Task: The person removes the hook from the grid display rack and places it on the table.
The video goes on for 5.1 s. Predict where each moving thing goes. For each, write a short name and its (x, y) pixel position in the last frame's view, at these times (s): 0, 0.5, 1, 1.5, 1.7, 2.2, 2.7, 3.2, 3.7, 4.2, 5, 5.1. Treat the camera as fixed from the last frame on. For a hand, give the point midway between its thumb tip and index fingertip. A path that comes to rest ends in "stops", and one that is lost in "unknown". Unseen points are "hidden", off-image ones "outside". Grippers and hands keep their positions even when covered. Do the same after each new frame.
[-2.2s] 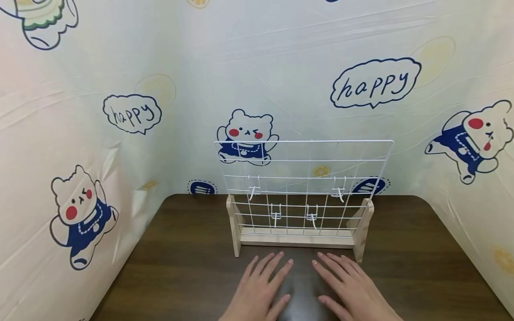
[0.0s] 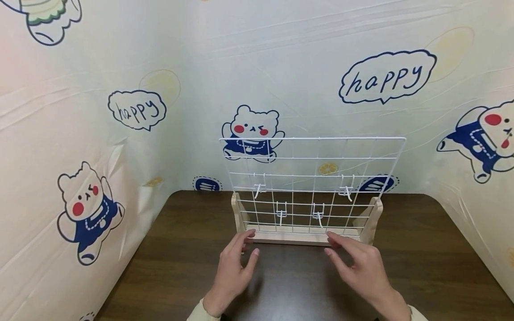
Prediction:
left hand: (250, 241) (245, 238) (238, 232) (231, 226) (228, 223) (225, 215) (221, 207) (222, 199) (223, 194) (227, 194) stops
right hand: (319, 242) (330, 233) (339, 223) (344, 217) (346, 214) (349, 208) (347, 204) (345, 202) (343, 200) stops

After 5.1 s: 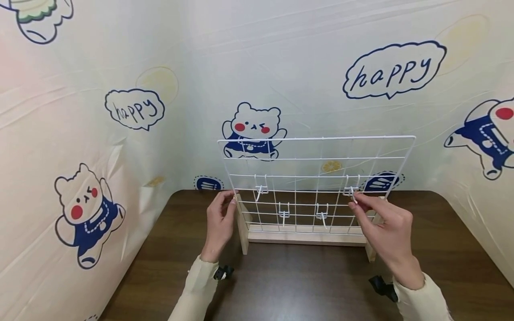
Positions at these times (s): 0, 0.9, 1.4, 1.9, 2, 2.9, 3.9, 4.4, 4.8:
white metal hook: (351, 188) (352, 188) (355, 186) (357, 182) (358, 183) (362, 199) (360, 215) (358, 224) (356, 229)
right hand: (346, 201) (346, 197) (349, 194) (352, 192) (352, 193) (357, 208) (354, 228) (353, 236) (352, 241)

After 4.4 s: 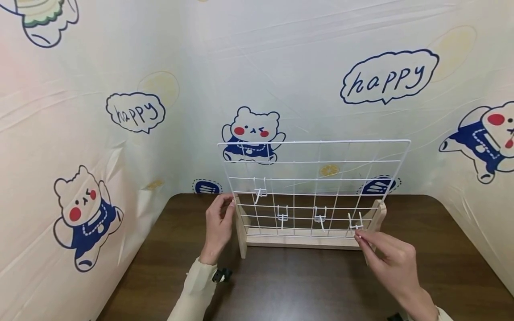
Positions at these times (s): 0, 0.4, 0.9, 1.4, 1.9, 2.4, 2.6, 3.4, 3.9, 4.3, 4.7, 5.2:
white metal hook: (356, 226) (354, 231) (354, 235) (353, 241) (353, 247) (348, 248) (347, 250) (347, 252) (343, 253) (341, 253) stops
right hand: (351, 238) (351, 243) (350, 247) (348, 254) (346, 259) (342, 261) (341, 262) (340, 265) (339, 266) (336, 265) (332, 267) (331, 270)

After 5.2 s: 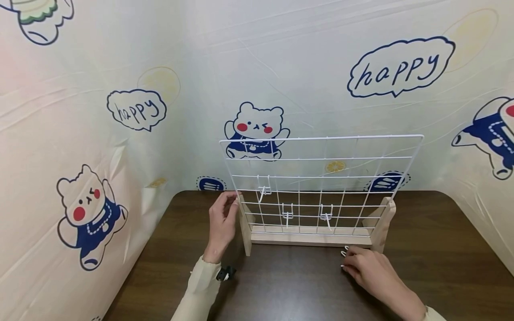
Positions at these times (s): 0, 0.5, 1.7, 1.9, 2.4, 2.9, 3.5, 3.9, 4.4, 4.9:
right hand: (338, 269) (337, 273) (329, 277) (321, 277) (299, 267) (285, 258) (274, 241) (269, 228) (263, 216) (257, 205)

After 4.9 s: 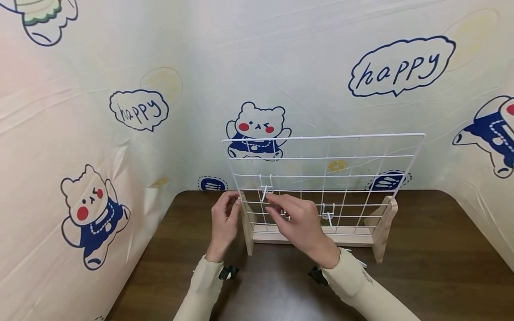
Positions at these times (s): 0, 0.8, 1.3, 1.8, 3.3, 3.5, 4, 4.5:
white metal hook: (266, 188) (266, 187) (266, 187) (266, 182) (281, 219) (283, 222) (295, 231) (303, 235)
right hand: (259, 204) (252, 201) (252, 199) (252, 195) (270, 234) (274, 237) (286, 243) (294, 247)

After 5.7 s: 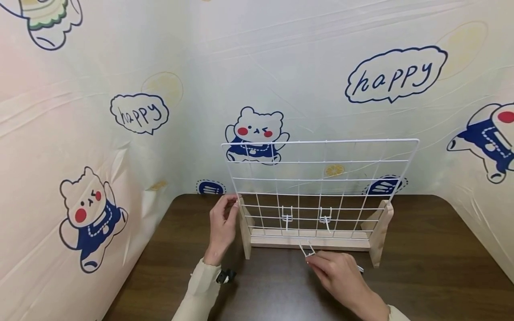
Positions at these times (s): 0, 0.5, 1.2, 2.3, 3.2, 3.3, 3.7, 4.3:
white metal hook: (308, 251) (310, 255) (311, 258) (315, 260) (317, 263) (316, 263) (314, 265) (313, 266)
right hand: (300, 264) (301, 268) (304, 271) (309, 274) (309, 281) (309, 281) (309, 282) (302, 276)

